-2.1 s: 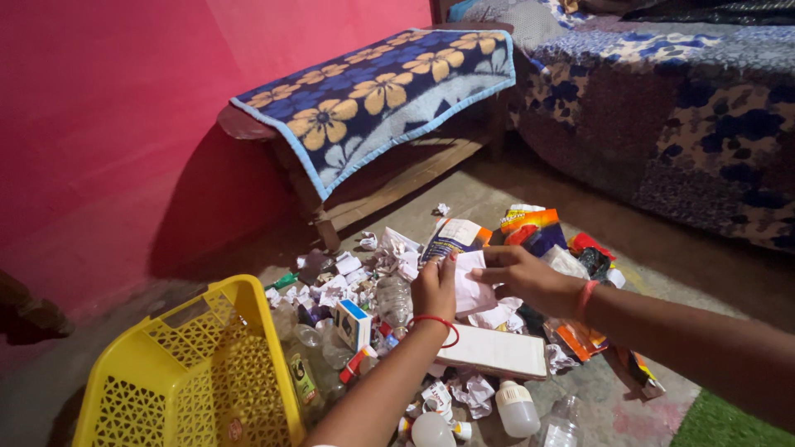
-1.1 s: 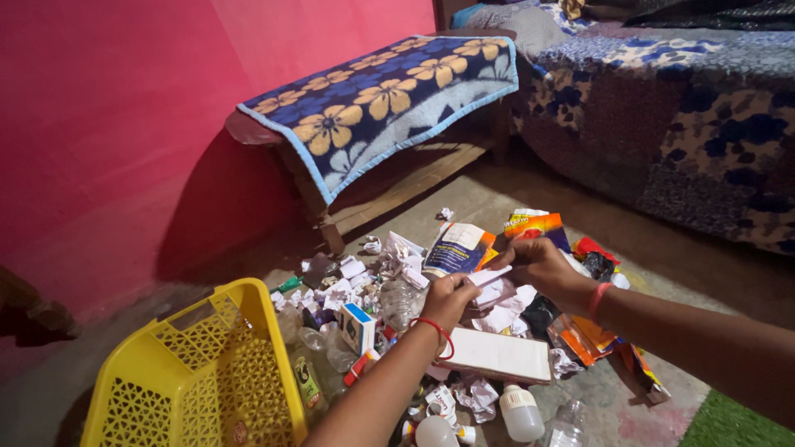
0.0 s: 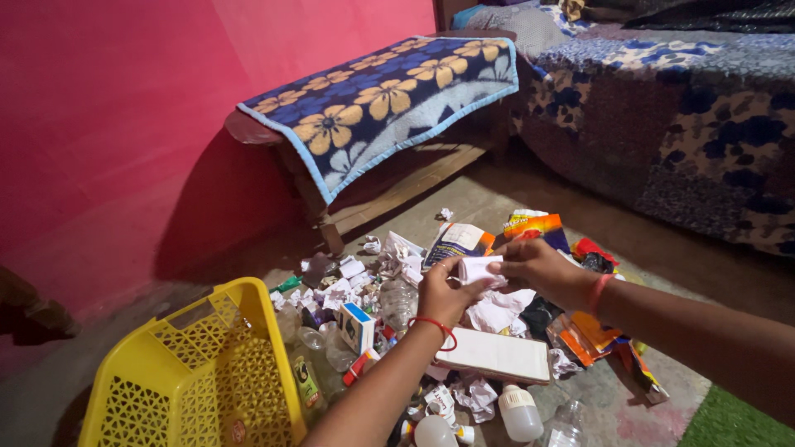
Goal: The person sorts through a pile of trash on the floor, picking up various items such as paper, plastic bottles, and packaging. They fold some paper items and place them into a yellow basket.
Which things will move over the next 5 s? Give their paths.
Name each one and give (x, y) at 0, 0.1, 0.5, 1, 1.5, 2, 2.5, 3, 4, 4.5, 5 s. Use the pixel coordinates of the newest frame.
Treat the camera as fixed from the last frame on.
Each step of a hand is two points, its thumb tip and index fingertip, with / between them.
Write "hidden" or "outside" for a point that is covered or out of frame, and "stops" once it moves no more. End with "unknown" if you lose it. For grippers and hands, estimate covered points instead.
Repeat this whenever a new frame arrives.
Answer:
small white paper sheet: (479, 271) (486, 267) (481, 267) (473, 258) (470, 270) (450, 280) (341, 336) (255, 420) outside outside outside
left hand: (491, 280)/(475, 263) (501, 292)/(481, 254) (488, 277)/(473, 259) (474, 263)/(463, 264) (456, 252)/(455, 272) (447, 280)/(439, 274) (344, 334)/(338, 318) (263, 417)/(261, 403) outside outside outside
right hand: (495, 264)/(491, 267) (497, 260)/(493, 263) (493, 267)/(492, 267) (486, 258)/(478, 260) (473, 266)/(471, 264) (467, 276)/(457, 269) (373, 325)/(360, 311) (291, 399)/(289, 393) outside outside outside

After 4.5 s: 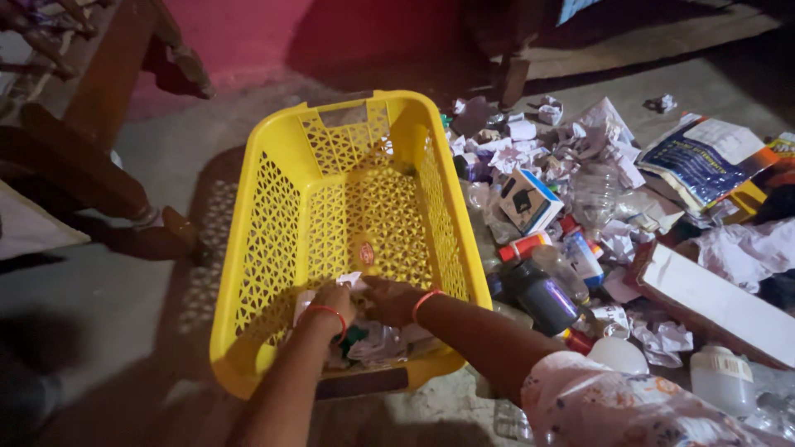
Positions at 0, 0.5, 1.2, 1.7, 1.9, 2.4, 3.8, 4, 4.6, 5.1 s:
small white paper sheet: (349, 283) (319, 296) (330, 319) (342, 343) (342, 343) hidden hidden hidden hidden hidden
large crumpled white paper: (749, 252) (749, 252) (749, 252) (749, 252) (749, 252) (749, 252) outside outside outside outside
left hand: (347, 305)/(347, 289) (350, 309)/(348, 301) (375, 281)/(368, 270) (523, 208)/(504, 196) (581, 228)/(569, 217) (697, 241)/(683, 231) (698, 254)/(677, 243) (700, 254)/(681, 242) (689, 245)/(679, 232) (674, 252)/(665, 238)
right hand: (366, 315)/(358, 292) (360, 309)/(355, 297) (393, 282)/(387, 270) (547, 227)/(536, 207) (614, 217)/(606, 204) (724, 246)/(720, 232) (766, 315)/(764, 294) (770, 304)/(765, 290) (717, 226)/(718, 220) (718, 176)/(702, 178)

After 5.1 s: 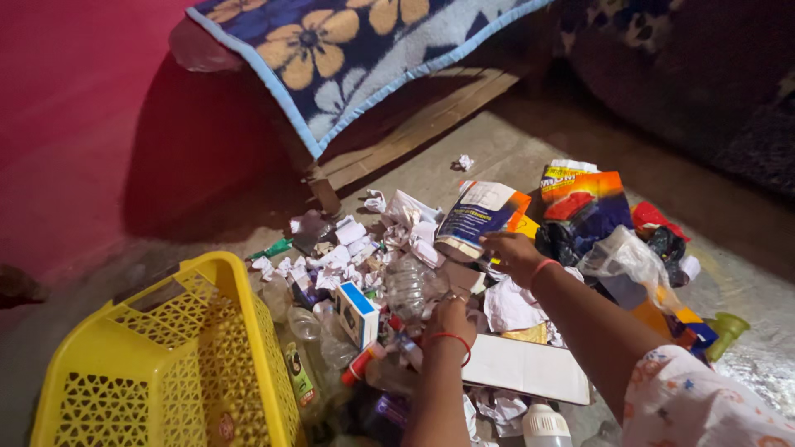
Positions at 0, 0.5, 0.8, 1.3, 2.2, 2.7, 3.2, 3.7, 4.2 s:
orange and navy plastic packet: (482, 219) (457, 211) (455, 220) (451, 256) (458, 244) (468, 249) (440, 241) (447, 260) (451, 271)
left hand: (470, 320)/(464, 307) (461, 305)/(455, 289) (467, 298)/(447, 283) (505, 308)/(452, 282) (495, 274)/(456, 246) (402, 245)/(413, 261) (385, 244)/(401, 246) (416, 238)/(433, 235) (414, 250)/(384, 256)
right hand: (482, 239)/(479, 239) (493, 189)/(483, 191) (485, 200)/(482, 195) (432, 176)/(444, 169) (477, 146)/(483, 155) (507, 162)/(517, 172) (473, 227)/(472, 212) (439, 232)/(439, 235) (461, 238)/(454, 228)

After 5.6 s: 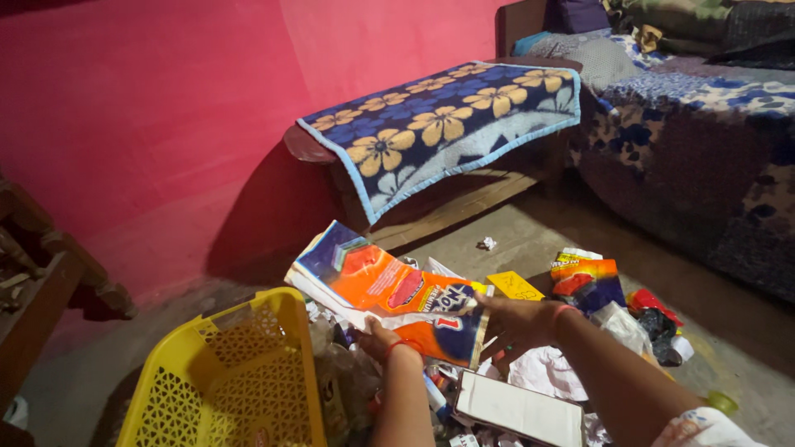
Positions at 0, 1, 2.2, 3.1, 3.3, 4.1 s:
orange and navy plastic packet: (391, 294) (451, 315) (462, 302) (455, 294) (455, 295) (448, 317)
left hand: (369, 317)/(359, 323) (327, 303)/(361, 312) (376, 335)/(377, 325) (334, 303)/(317, 308) (437, 334)/(402, 291) (432, 348)/(432, 321)
right hand: (480, 295)/(475, 335) (526, 279)/(522, 274) (555, 276)/(546, 275) (551, 266)/(549, 267) (548, 269)/(542, 270) (528, 296)/(521, 294)

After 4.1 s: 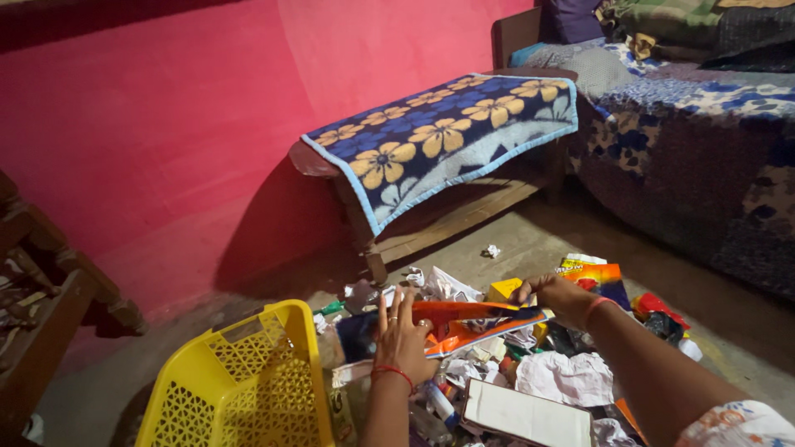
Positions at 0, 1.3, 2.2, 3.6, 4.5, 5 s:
orange and navy plastic packet: (447, 328) (427, 318) (447, 336) (435, 320) (460, 330) (466, 326)
left hand: (431, 359)/(431, 332) (412, 331)/(415, 334) (432, 346)/(430, 340) (398, 300)/(412, 306) (440, 317)/(442, 310) (444, 318)/(438, 301)
right hand: (529, 305)/(521, 302) (467, 317)/(452, 291) (489, 322)/(486, 322) (464, 350)/(474, 329) (462, 306)/(456, 304) (470, 303)/(461, 294)

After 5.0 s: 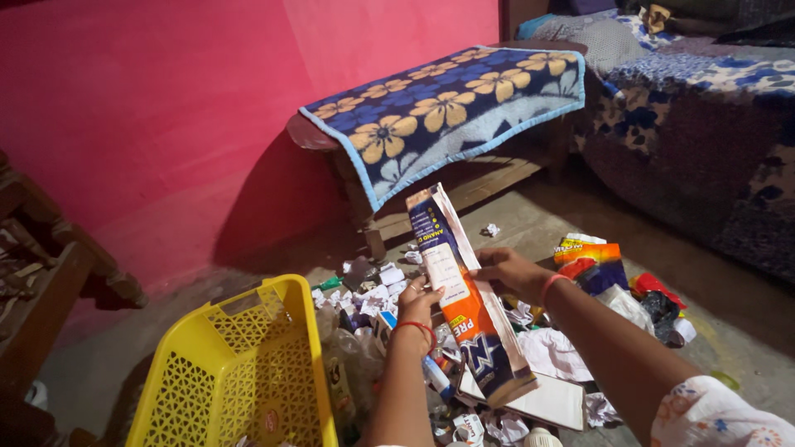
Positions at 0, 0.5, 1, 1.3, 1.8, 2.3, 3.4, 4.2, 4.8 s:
orange and navy plastic packet: (466, 298) (461, 279) (484, 292) (490, 282) (469, 241) (433, 295) (455, 314) (465, 305) (463, 311)
left hand: (444, 290)/(438, 274) (441, 290)/(436, 271) (435, 286)/(437, 277) (466, 315)/(443, 258) (483, 261)/(454, 239) (435, 287)/(417, 286) (429, 288)/(425, 276) (424, 285)/(426, 276) (426, 275)/(434, 282)
right hand: (470, 275)/(462, 267) (472, 268)/(460, 258) (483, 253)/(477, 255) (505, 260)/(495, 262) (488, 260)/(474, 276) (448, 244)/(429, 259) (457, 278)/(449, 275) (458, 269)/(450, 264) (454, 272)/(447, 272)

